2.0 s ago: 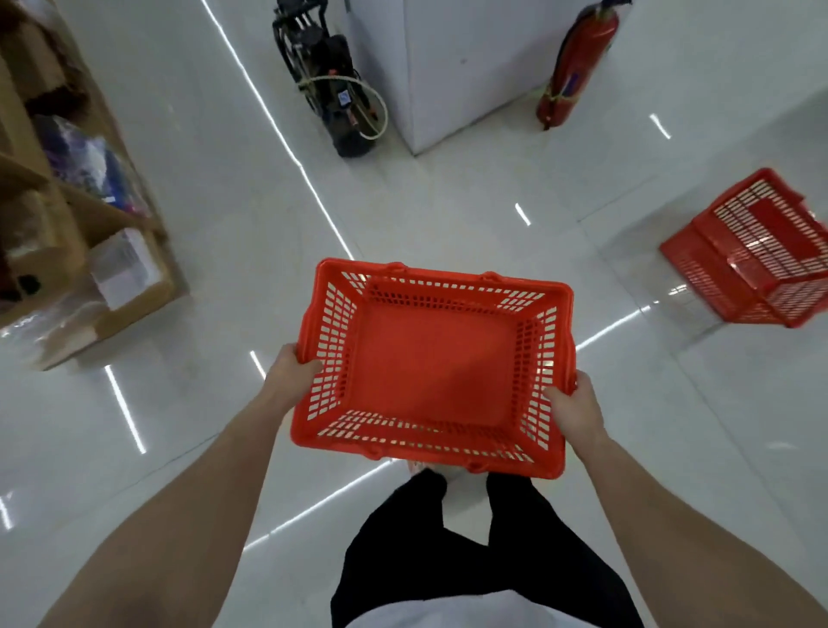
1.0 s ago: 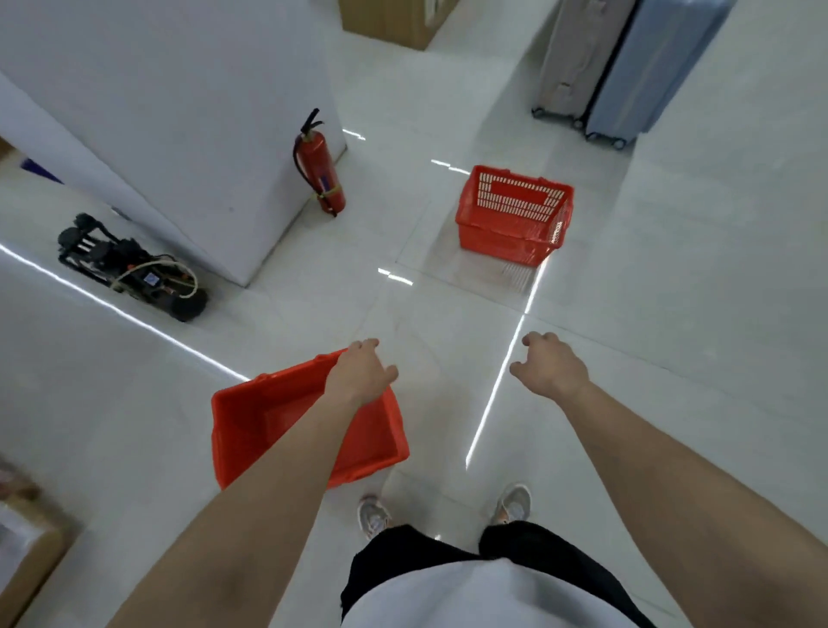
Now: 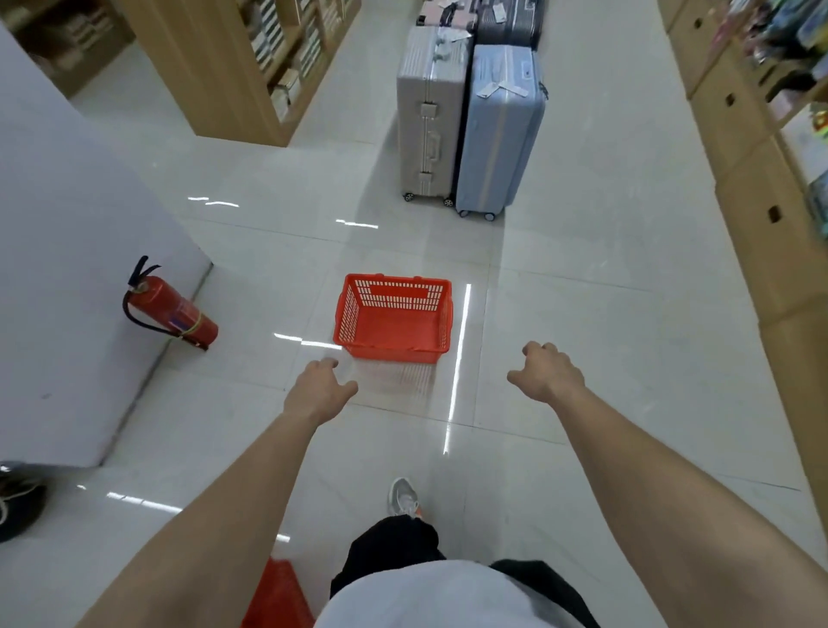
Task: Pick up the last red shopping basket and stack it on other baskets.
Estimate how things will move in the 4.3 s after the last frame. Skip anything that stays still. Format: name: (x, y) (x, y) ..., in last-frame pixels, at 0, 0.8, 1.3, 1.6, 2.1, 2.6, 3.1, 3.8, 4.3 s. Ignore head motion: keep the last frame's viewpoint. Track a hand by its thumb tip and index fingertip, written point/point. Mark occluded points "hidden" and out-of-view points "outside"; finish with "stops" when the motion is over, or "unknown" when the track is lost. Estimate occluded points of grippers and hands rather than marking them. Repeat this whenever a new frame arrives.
red shopping basket: (395, 316) (395, 316) (396, 318) (396, 323) (372, 277) (305, 267) (246, 495) outside outside
left hand: (354, 385)/(333, 363) (343, 274)/(322, 270) (354, 296)/(334, 291) (348, 306)/(337, 305) (302, 266)/(290, 270) (215, 314)/(199, 330) outside outside outside
right hand: (513, 374)/(529, 355) (457, 281)/(473, 274) (443, 311)/(457, 306) (442, 314)/(452, 311) (427, 233)/(434, 236) (358, 165)/(358, 165) (241, 327)/(233, 323) outside/(70, 627) outside

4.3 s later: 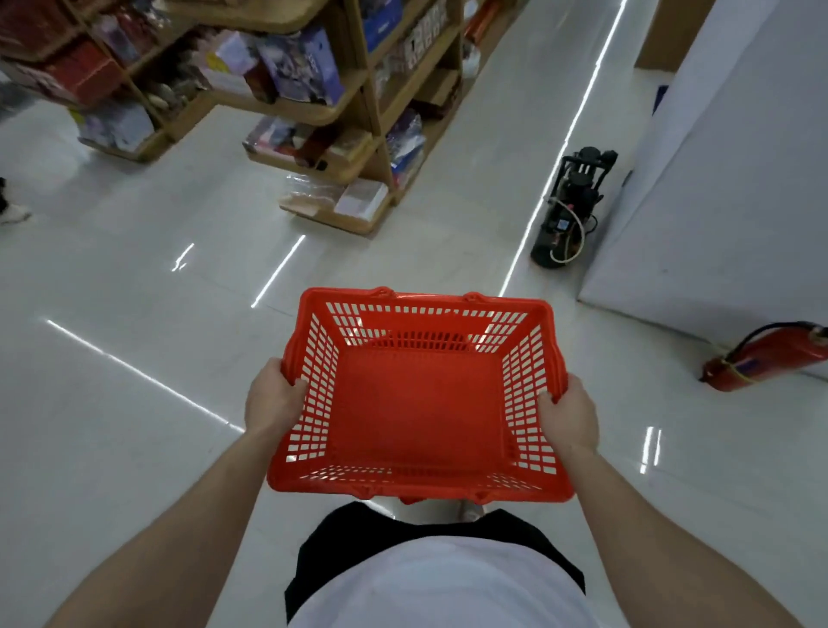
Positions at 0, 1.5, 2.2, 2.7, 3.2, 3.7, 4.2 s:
red shopping basket: (422, 396) (424, 389) (543, 372) (543, 372) (543, 372) (543, 372) (552, 371)
stack of red shopping baskets: (424, 400) (424, 400) (424, 400) (424, 400) (424, 400) (424, 400) (521, 394)
left hand: (306, 372)/(292, 367) (375, 333)/(394, 312) (383, 361)/(387, 326) (405, 357)/(404, 324) (485, 347)/(475, 316) (460, 385)/(451, 351) (480, 377)/(470, 349)
right hand: (544, 387)/(552, 379) (425, 440)/(449, 443) (427, 470)/(462, 481) (467, 466)/(503, 472) (573, 441)/(609, 453) (512, 455)/(550, 472) (532, 437)/(575, 462)

